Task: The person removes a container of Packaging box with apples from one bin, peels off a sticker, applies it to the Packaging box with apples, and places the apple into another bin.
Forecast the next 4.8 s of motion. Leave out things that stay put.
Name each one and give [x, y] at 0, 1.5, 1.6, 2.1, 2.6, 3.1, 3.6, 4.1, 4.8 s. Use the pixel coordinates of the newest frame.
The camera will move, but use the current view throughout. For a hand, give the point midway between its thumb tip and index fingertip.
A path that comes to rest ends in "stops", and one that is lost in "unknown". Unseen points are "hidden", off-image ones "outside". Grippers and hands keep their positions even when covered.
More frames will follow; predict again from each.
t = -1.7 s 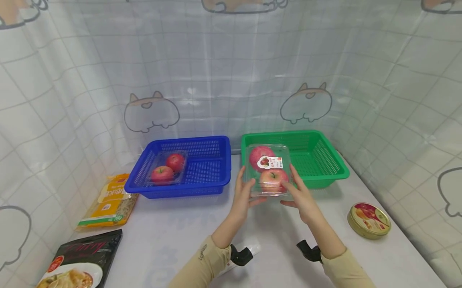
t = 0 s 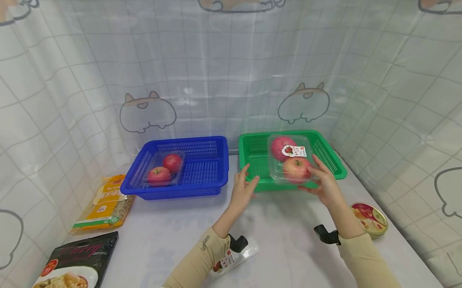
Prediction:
clear plastic box of two apples: [290, 158] [304, 149] [304, 151] [305, 155] [305, 158] [301, 158] stops
right hand: [307, 160] [316, 148] [316, 149] [317, 151] [315, 154] [318, 159] unknown

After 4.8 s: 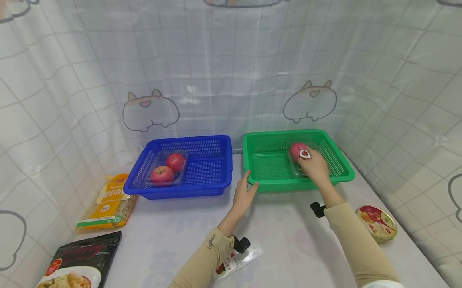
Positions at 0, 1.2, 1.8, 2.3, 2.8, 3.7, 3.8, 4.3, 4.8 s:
left hand: [247, 177] [245, 180] [237, 183] [229, 186] [222, 188] [197, 190] [193, 190] [169, 192] [142, 193]
right hand: [298, 153] [283, 160] [277, 162] [269, 163] unknown

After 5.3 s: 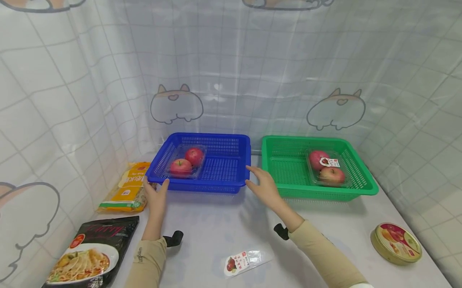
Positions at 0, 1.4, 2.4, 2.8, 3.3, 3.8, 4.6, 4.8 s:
clear plastic box of two apples: [187, 162] [187, 162] [187, 162] [187, 163] [192, 165] [192, 162] [191, 159] [195, 154]
right hand: [240, 174] [198, 159] [189, 168] [190, 170] [194, 169] [198, 160] [201, 155] [204, 151]

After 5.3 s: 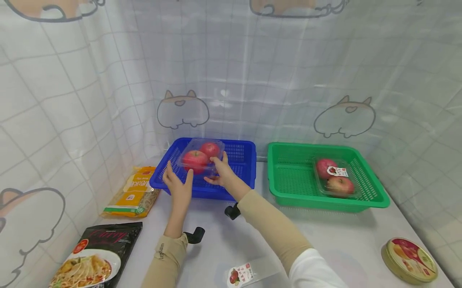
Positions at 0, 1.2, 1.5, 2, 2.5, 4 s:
clear plastic box of two apples: [202, 157] [205, 156] [205, 157] [216, 161] [230, 167] [259, 186]
left hand: [171, 166] [179, 161] [178, 162] [183, 162] [195, 165] [221, 177]
right hand: [212, 155] [213, 158] [220, 158] [254, 146] [254, 148] [282, 176]

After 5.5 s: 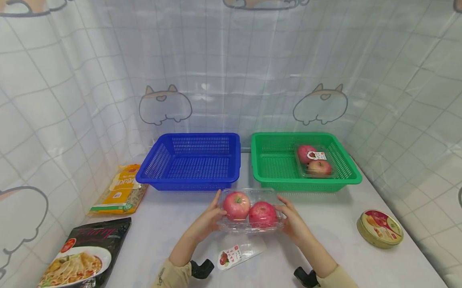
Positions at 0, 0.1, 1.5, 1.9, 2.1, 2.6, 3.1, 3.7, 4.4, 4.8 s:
white fruit label sticker: [230, 257] [230, 257] [230, 257] [230, 257] [230, 257] [232, 254] [237, 252] [236, 250] [236, 251] [238, 247]
left hand: [216, 203] [216, 203] [213, 203] [201, 216] [207, 231] [223, 259] [233, 262] [221, 244] [227, 246] [226, 248]
right hand: [272, 203] [272, 203] [266, 202] [272, 200] [267, 203] [232, 245] [225, 253] [228, 246] [227, 250] [230, 253]

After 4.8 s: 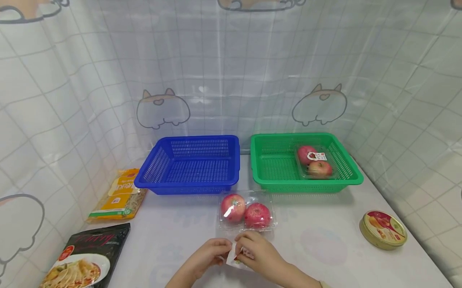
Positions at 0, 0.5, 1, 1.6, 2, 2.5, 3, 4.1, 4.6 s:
white fruit label sticker: [239, 252] [243, 240] [253, 199] [245, 205] stops
left hand: [226, 253] [216, 251] [214, 220] [232, 204] [235, 206] [236, 207] [235, 206] [224, 202] [215, 200]
right hand: [230, 258] [239, 240] [251, 195] [242, 199] [240, 200] [240, 199] [240, 198] [258, 201] [262, 205]

